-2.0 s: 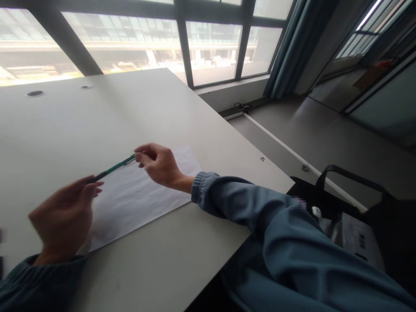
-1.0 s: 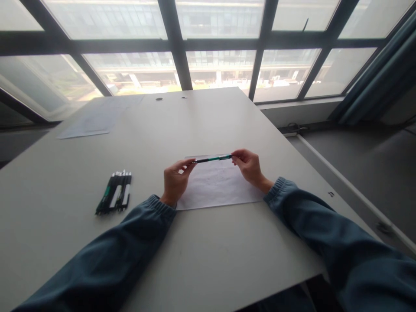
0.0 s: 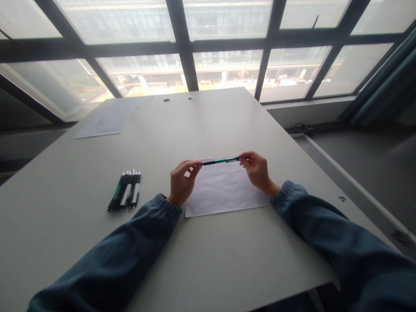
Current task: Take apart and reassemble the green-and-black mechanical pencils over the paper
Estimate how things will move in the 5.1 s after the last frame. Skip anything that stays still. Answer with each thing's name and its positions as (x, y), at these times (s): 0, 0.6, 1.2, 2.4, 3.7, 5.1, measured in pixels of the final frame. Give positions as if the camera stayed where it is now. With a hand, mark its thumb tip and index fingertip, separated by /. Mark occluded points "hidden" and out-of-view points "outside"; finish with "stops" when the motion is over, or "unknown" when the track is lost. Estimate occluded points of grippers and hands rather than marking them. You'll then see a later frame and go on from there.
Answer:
left hand: (201, 166)/(202, 165) (200, 165)/(201, 164) (200, 166)/(201, 164) (200, 166)/(201, 165) (201, 167)/(201, 169) (201, 167)/(201, 173)

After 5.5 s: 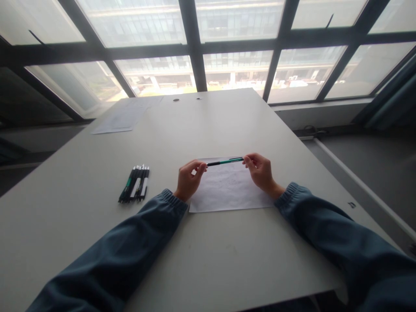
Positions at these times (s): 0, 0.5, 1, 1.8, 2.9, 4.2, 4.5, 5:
left hand: (206, 164)/(206, 172) (206, 164)/(206, 174) (205, 163)/(205, 174) (204, 164)/(203, 178) (206, 168)/(207, 166) (212, 173)/(211, 179) (214, 172)/(212, 165) (211, 169)/(210, 168)
right hand: (245, 157)/(244, 162) (246, 157)/(247, 166) (246, 158)/(247, 168) (245, 159)/(247, 170) (240, 161)/(238, 164) stops

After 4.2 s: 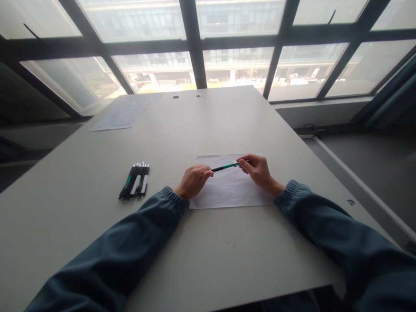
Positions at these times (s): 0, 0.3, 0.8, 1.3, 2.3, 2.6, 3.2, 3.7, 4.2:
left hand: (212, 171)/(211, 176) (214, 170)/(212, 162) (211, 167)/(211, 166) (209, 167)/(209, 173) (210, 167)/(213, 161) stops
right hand: (240, 161)/(238, 162) (243, 157)/(240, 158) (241, 160)/(238, 159) (236, 165)/(235, 165) (237, 164)/(237, 165) (235, 167)/(234, 165) stops

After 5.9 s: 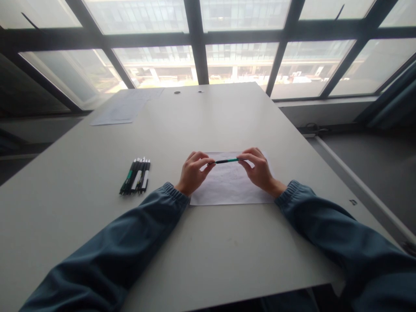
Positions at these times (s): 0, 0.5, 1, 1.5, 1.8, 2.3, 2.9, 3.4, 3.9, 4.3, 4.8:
green-and-black mechanical pencil barrel: (231, 160) (245, 150) (238, 155) (237, 159) stops
thin dark pencil refill tube: hidden (216, 153) (223, 158) (222, 158) (226, 165) (231, 163) (230, 168) stops
left hand: (214, 164)/(215, 163) (205, 156)/(206, 157) (213, 162)/(214, 162) (213, 162)/(213, 162) (216, 166)/(217, 165) (212, 162)/(213, 162) (215, 170)/(218, 165) (210, 164)/(211, 162) (209, 164)/(212, 159) (215, 169)/(217, 167) (215, 171)/(216, 172)
right hand: (241, 160)/(237, 160) (254, 151)/(251, 150) (244, 156)/(242, 155) (238, 162)/(238, 153) (233, 169)/(231, 166) (237, 164)/(237, 168) (236, 167)/(236, 171) (238, 162)/(242, 170) (244, 157)/(240, 157) (243, 159)/(239, 160) (238, 164)/(237, 167)

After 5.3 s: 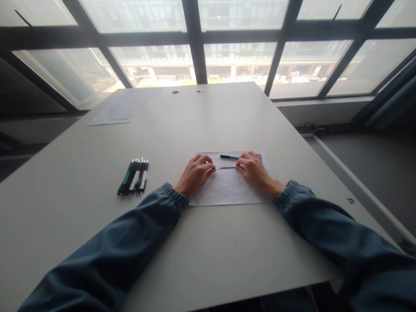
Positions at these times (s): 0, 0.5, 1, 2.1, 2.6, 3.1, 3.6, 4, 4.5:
left hand: (215, 170)/(215, 171) (213, 166)/(213, 167) (214, 167)/(215, 168) (218, 170)/(221, 164) (207, 160)/(208, 157) (209, 165)/(208, 165) (211, 162)/(211, 161) (214, 164)/(214, 163) (216, 166)/(216, 166)

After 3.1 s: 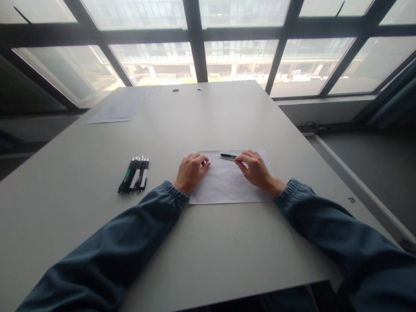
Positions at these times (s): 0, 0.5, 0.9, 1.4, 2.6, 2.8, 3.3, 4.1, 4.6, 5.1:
green-and-black mechanical pencil barrel: (234, 156) (234, 156) (234, 156) (234, 156) (234, 156) (235, 157) (239, 162) (246, 153) (238, 158) (233, 164)
thin dark pencil refill tube: (229, 159) (228, 160) (225, 162) (225, 164) (225, 161) (221, 157) (220, 154) (218, 154) (220, 160) hidden
left hand: (209, 164)/(208, 163) (211, 160)/(211, 160) (214, 162)/(214, 162) (216, 165)/(216, 164) (214, 164)/(215, 165) (211, 161)/(212, 162) (210, 159)/(210, 160) (208, 158)/(208, 159) (211, 161)/(213, 162) (216, 166)/(217, 166)
right hand: (237, 161)/(236, 165) (236, 162)/(235, 165) (235, 163)/(234, 167) (234, 165)/(233, 169) (249, 152)/(240, 147) (242, 158)/(237, 153) (240, 162)/(236, 160) (248, 154)/(243, 152) (241, 159)/(236, 159) (235, 165)/(231, 165)

